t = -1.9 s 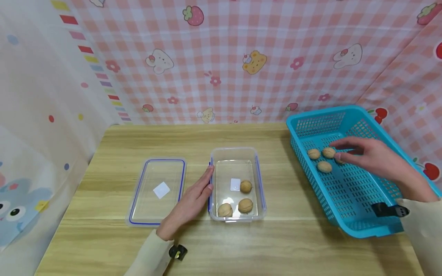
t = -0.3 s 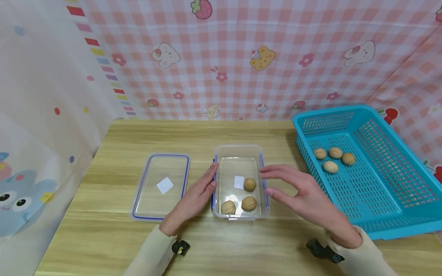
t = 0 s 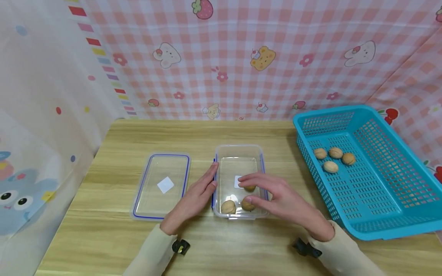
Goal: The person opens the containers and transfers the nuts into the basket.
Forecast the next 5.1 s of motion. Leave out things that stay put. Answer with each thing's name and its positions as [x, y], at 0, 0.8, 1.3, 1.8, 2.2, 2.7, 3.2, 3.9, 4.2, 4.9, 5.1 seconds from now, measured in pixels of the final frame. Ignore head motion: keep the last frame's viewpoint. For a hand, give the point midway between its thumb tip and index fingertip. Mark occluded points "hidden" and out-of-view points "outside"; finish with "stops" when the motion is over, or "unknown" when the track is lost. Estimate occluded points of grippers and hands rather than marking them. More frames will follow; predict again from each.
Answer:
pale oval walnut: [229, 207] [229, 207] [228, 207] [228, 207] [234, 199] [247, 194] [281, 184] [325, 163] [339, 154] [354, 148] [355, 151]
right hand: [240, 190] [225, 200] [225, 205] [225, 205] [231, 199] [245, 193] [278, 185] [320, 166] [334, 156] [347, 147] [348, 149]

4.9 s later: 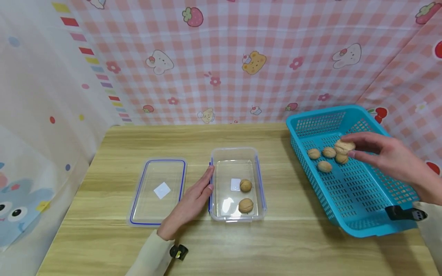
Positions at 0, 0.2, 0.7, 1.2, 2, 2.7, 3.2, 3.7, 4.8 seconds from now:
pale oval walnut: [345, 146] [346, 149] [345, 159] [342, 167] [342, 171] stops
right hand: [339, 146] [340, 148] [337, 157] [333, 163] [333, 165] [350, 143] [345, 141] [318, 149] [248, 167]

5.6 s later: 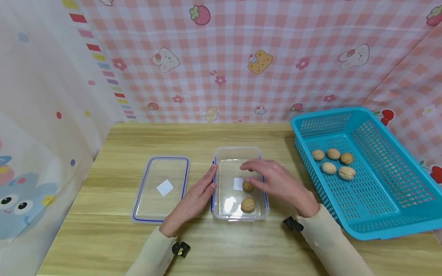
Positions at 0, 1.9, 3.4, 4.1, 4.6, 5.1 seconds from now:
small round brown walnut: [248, 186] [247, 180] [285, 179] [320, 169] [334, 159] [332, 154]
right hand: [241, 173] [243, 179] [280, 178] [313, 169] [328, 157] [326, 152]

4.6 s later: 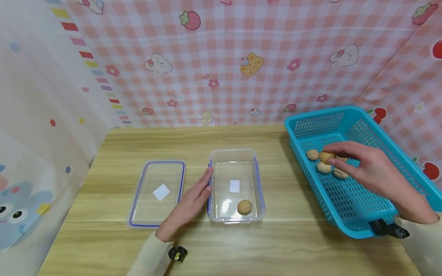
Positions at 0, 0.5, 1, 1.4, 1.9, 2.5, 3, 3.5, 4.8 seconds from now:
small round brown walnut: [327, 158] [325, 154] [323, 146] [317, 141] [314, 144] stops
right hand: [321, 156] [319, 151] [316, 142] [311, 139] [308, 141] [307, 142] [311, 135] [319, 130] [313, 147]

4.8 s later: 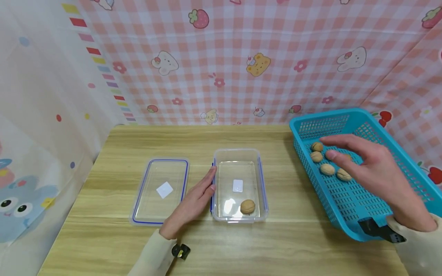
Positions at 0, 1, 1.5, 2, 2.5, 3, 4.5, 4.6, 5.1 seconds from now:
large tan walnut: [247, 206] [247, 206] [247, 206] [247, 206] [247, 206] [246, 207] [244, 201] [245, 201] [256, 201]
right hand: [320, 148] [276, 176] [255, 187] [244, 194] [238, 201] [240, 203] [239, 201] [240, 200] [249, 201]

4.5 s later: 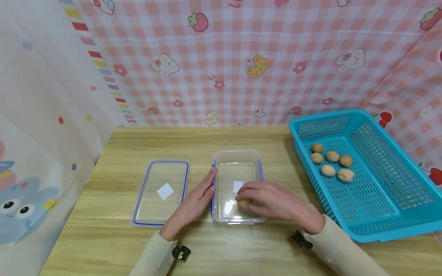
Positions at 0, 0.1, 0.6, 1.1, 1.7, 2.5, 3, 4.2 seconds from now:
large tan walnut: [244, 202] [245, 202] [255, 202] [274, 190] [309, 166] [338, 145] [341, 147] [335, 163]
right hand: [239, 202] [240, 201] [249, 202] [267, 189] [300, 168] [329, 146] [331, 146] [324, 160]

